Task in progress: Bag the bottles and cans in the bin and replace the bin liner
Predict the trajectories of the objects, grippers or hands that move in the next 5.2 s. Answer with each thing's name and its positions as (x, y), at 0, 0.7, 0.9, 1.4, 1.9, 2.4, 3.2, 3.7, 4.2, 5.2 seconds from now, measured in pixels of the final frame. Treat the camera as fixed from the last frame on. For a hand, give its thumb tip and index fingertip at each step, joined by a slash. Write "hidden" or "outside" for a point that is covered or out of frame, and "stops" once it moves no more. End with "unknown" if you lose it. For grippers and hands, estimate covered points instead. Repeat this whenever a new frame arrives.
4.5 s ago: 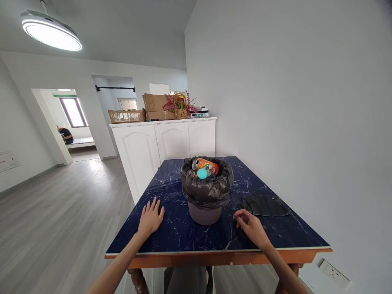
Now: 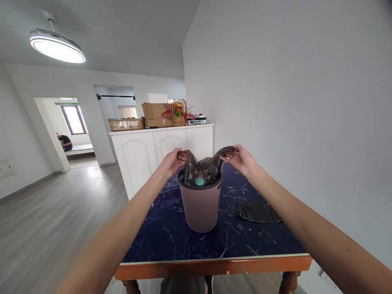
black bin liner filled with bottles and cans: (202, 170) (202, 152) (195, 136) (132, 165) (140, 211) (144, 242) (154, 254) (159, 258) (160, 261) (156, 257)
left hand: (184, 150)/(181, 152) (170, 112)/(168, 115) (146, 89)/(143, 96) unknown
right hand: (230, 148)/(234, 147) (237, 114)/(242, 114) (239, 92)/(245, 95) (194, 98)/(203, 100) (183, 170)/(185, 171) (189, 224)/(195, 217) (224, 233)/(220, 235) (219, 217)/(218, 236) (178, 244)/(176, 251) (169, 218)/(163, 215)

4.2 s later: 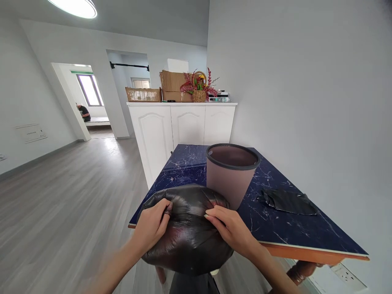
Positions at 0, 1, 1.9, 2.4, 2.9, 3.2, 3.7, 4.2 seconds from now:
black bin liner filled with bottles and cans: (187, 229) (185, 225) (189, 231) (190, 239) (192, 233) (193, 236) (195, 234) (197, 232)
left hand: (166, 210)/(171, 213) (169, 178)/(169, 187) (192, 202)/(193, 206) (186, 203)/(198, 206) (190, 213)/(175, 182) (184, 207)/(185, 208) (184, 208)/(188, 208) (201, 188)/(202, 199)
right hand: (209, 217)/(204, 222) (200, 191)/(192, 186) (200, 184)/(198, 193) (172, 199)/(170, 188) unknown

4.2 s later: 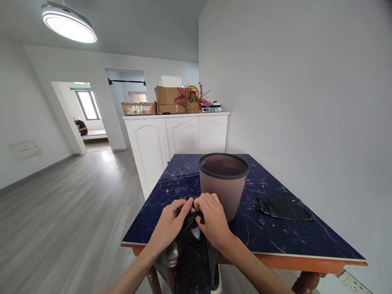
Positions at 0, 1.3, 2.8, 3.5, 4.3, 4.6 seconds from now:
black bin liner filled with bottles and cans: (190, 248) (188, 247) (263, 257) (278, 175) (266, 179) (265, 177)
left hand: (193, 201)/(195, 212) (173, 206)/(172, 216) (168, 209)/(170, 218) (187, 204)/(186, 213) (189, 208)/(188, 217) (189, 209)/(188, 218)
right hand: (203, 212)/(196, 213) (218, 233)/(210, 216) (290, 251)/(287, 250) (289, 158)/(290, 160) (270, 169)/(271, 169) (263, 162)/(263, 158)

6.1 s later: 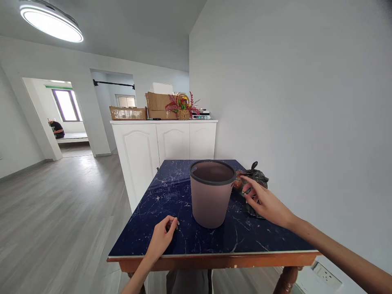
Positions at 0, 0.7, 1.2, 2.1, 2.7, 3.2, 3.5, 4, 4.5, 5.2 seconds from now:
empty black bin liner: (256, 211) (256, 211) (255, 223) (248, 243) (246, 250) (234, 244) (240, 262) (251, 229) (246, 232) (274, 226)
left hand: (179, 218)/(178, 228) (181, 217)/(179, 226) (181, 217)/(179, 226) (182, 218)/(180, 226) (207, 238)/(210, 239) (217, 222)/(212, 238) (214, 226)/(201, 242) (198, 222)/(194, 229) (216, 202)/(211, 204) (257, 187)/(248, 192)
right hand: (246, 195)/(240, 179) (257, 225)/(254, 216) (260, 236)/(250, 228) (259, 261)/(243, 242) (247, 229)/(243, 245) (235, 228)/(235, 217) (239, 226)/(235, 235) (276, 213)/(262, 210) (280, 218)/(266, 215) (287, 273)/(265, 253)

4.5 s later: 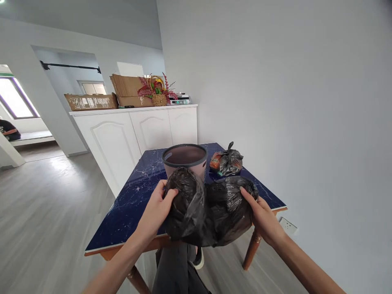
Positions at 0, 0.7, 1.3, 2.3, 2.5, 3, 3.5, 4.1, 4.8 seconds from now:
empty black bin liner: (208, 209) (215, 201) (218, 192) (216, 207) (211, 208) (192, 184) (201, 149) (181, 155) (172, 164)
left hand: (181, 187)/(178, 190) (211, 166)/(203, 172) (195, 154)/(197, 159) (192, 140)/(188, 144) (193, 136)/(188, 150) (157, 150)/(152, 130) (149, 141)/(158, 140) (165, 137)/(175, 112) (163, 147)/(166, 144)
right hand: (240, 191)/(232, 191) (228, 237)/(219, 223) (233, 264)/(242, 240) (242, 263)/(232, 253) (237, 262)/(226, 251) (257, 206)/(255, 208) (228, 179)/(233, 181) (204, 153)/(203, 157) (190, 161)/(191, 165)

